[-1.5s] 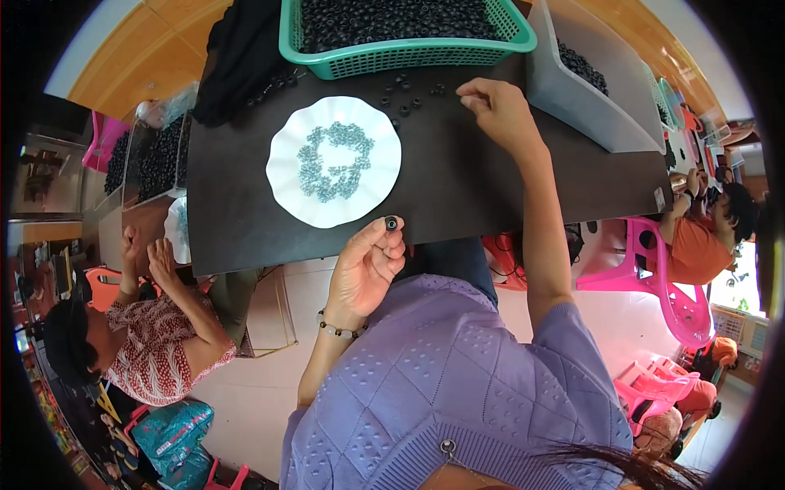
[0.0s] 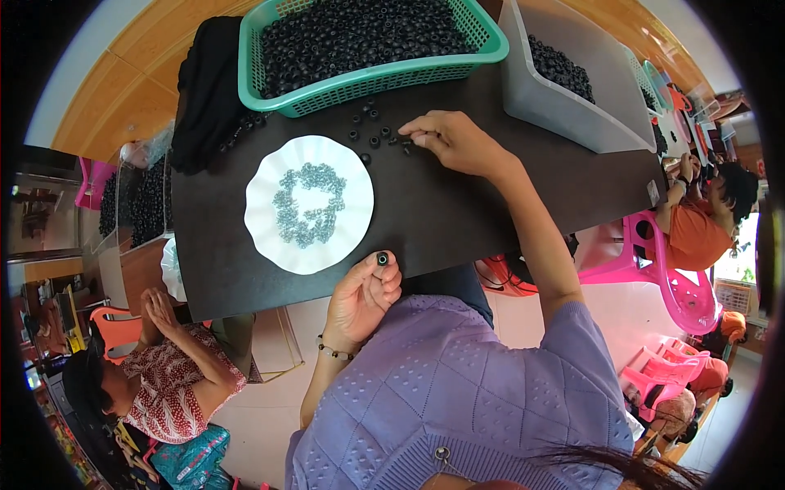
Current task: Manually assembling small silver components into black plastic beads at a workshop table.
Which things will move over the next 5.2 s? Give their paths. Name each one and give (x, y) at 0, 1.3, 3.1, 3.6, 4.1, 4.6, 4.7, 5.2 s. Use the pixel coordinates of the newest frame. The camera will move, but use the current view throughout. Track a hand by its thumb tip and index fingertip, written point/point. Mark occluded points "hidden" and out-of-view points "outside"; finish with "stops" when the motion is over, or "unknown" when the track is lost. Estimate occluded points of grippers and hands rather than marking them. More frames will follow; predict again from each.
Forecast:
black plastic bead: hidden (391, 251) (399, 281) (395, 285) (392, 272) (393, 269) (390, 271) hidden
small black plastic insert: (406, 140) (405, 244) (403, 279) (399, 284) (396, 272) hidden hidden hidden
right hand: (419, 143)/(407, 133) (414, 245)/(413, 234) (404, 291)/(384, 277) (398, 294)/(380, 283) (414, 283)/(376, 263) (404, 279)/(376, 264) (398, 278)/(378, 269) (468, 162)/(460, 138)

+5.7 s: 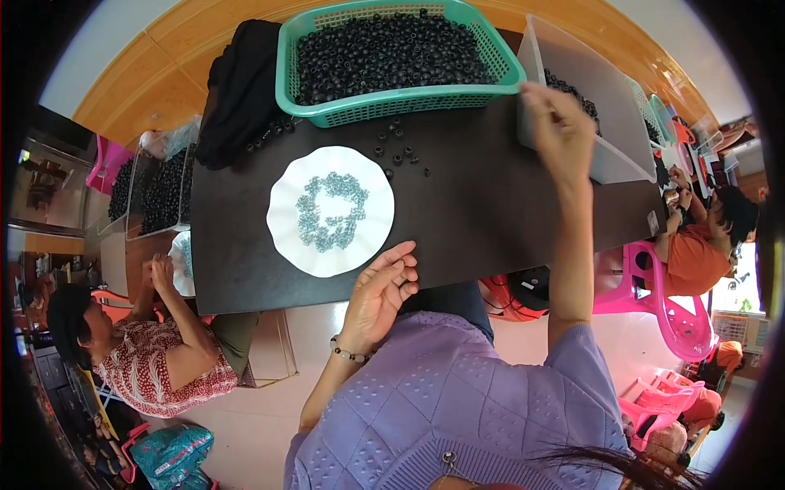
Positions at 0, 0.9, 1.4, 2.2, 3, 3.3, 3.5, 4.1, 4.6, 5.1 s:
black plastic bead: (407, 152) (405, 144) (407, 225) (391, 261) (395, 268) (397, 275) stops
left hand: (397, 264)/(410, 244) (398, 260)/(413, 245) (390, 246)/(410, 243) (382, 263)/(398, 260) (389, 269)/(405, 262) (392, 277)/(409, 268) stops
right hand: (532, 98)/(528, 85) (423, 148)/(410, 142) (416, 232)/(406, 217) (437, 203)/(429, 188) (392, 198)/(381, 193) (365, 209)/(343, 222) (362, 202)/(345, 209) (363, 216)/(356, 217) (344, 219)/(337, 218) (337, 219)/(331, 216)

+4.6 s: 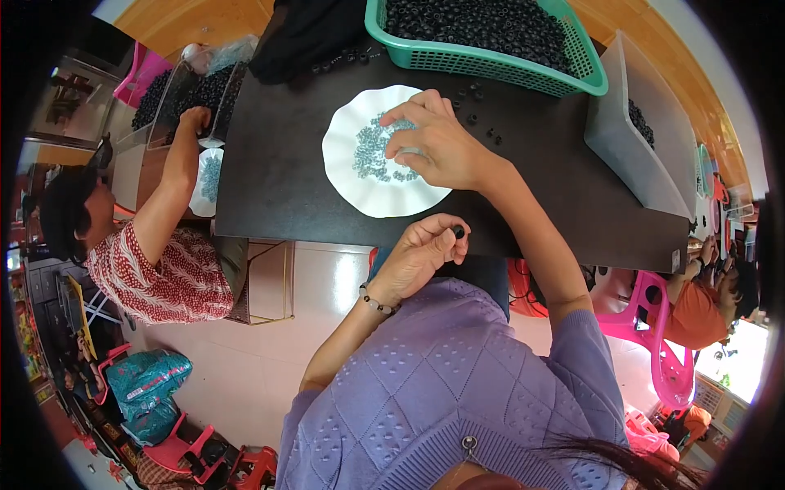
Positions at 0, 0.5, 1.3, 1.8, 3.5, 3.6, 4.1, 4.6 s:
black plastic bead: (457, 232) (456, 229) (456, 226) (448, 222) (442, 215) stops
small black plastic insert: (498, 140) (498, 140) (498, 140) (498, 140) (498, 140) (498, 140) (502, 137) (511, 151)
small silver component: hidden hidden hidden (391, 144) (443, 215) stops
left hand: (447, 231)/(466, 230) (446, 229)/(465, 228) (444, 229)/(463, 224) (437, 223)/(454, 222) (432, 213)/(448, 214) stops
right hand: (405, 160)/(398, 156) (396, 158)/(391, 154) (403, 152)/(396, 147) (407, 146)/(402, 143) (513, 131)/(508, 123) (510, 131)/(506, 123) (503, 142)/(503, 135) (514, 152)/(503, 144)

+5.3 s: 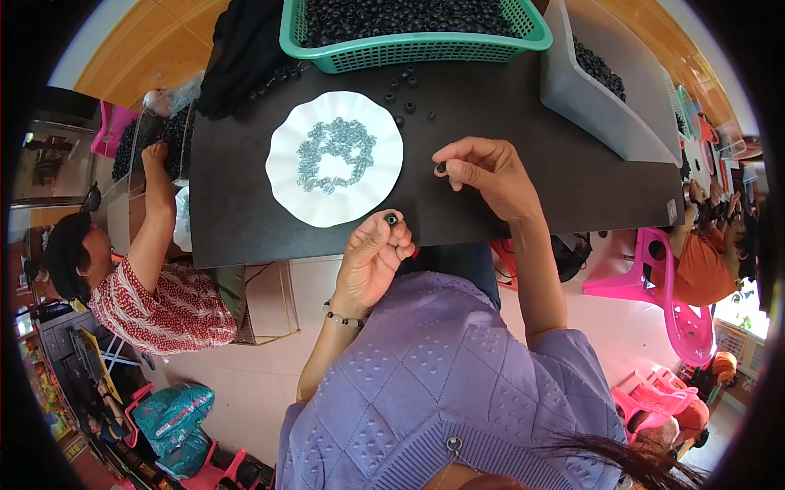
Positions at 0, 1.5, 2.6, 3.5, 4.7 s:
black plastic bead: (390, 219) (399, 221) (411, 239) (396, 237) (404, 251)
small black plastic insert: (440, 168) (405, 223) (417, 239) (403, 239) (408, 252)
left hand: (379, 220)/(398, 217) (388, 222)/(404, 216) (399, 239)/(408, 229) (382, 236)/(397, 239) (388, 249)/(399, 258)
right hand: (447, 165)/(438, 160) (419, 224)/(416, 216) (417, 248)/(396, 223) (406, 252)/(379, 222) (408, 265)/(387, 241)

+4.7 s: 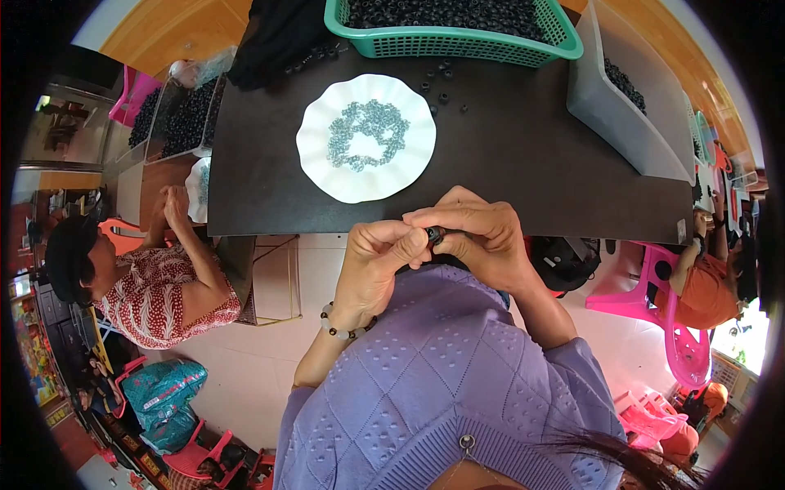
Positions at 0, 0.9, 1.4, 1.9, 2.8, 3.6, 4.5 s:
black plastic bead: (433, 234) (432, 230) (424, 224) (431, 233) (432, 229) (436, 216) hidden
left hand: (417, 231)/(426, 242) (419, 228)/(428, 239) (408, 221)/(422, 228) (416, 233)/(428, 239) (422, 230)/(433, 238) (417, 211)/(434, 222) (422, 208)/(442, 195)
right hand: (435, 249)/(417, 223) (432, 241)/(420, 217) (426, 244)/(411, 211) (428, 252)/(413, 220) (430, 248)/(417, 218) (434, 230)/(423, 202) (628, 85)/(632, 79)

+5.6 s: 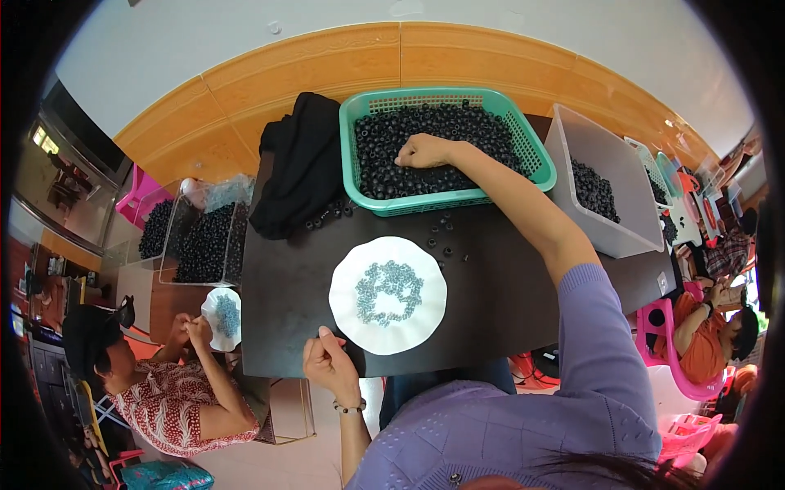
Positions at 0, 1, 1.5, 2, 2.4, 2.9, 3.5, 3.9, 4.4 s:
handful of black beads: hidden (427, 171) (424, 169) (426, 169) (429, 156) (461, 233) (472, 241) stops
right hand: (397, 164)/(408, 170) (395, 156)/(407, 175) (398, 163)/(409, 177) (398, 171)/(411, 177) (413, 150)/(432, 159) (453, 234)/(460, 231) (477, 218)/(455, 215) (503, 217)/(482, 205) (512, 228)/(525, 208)

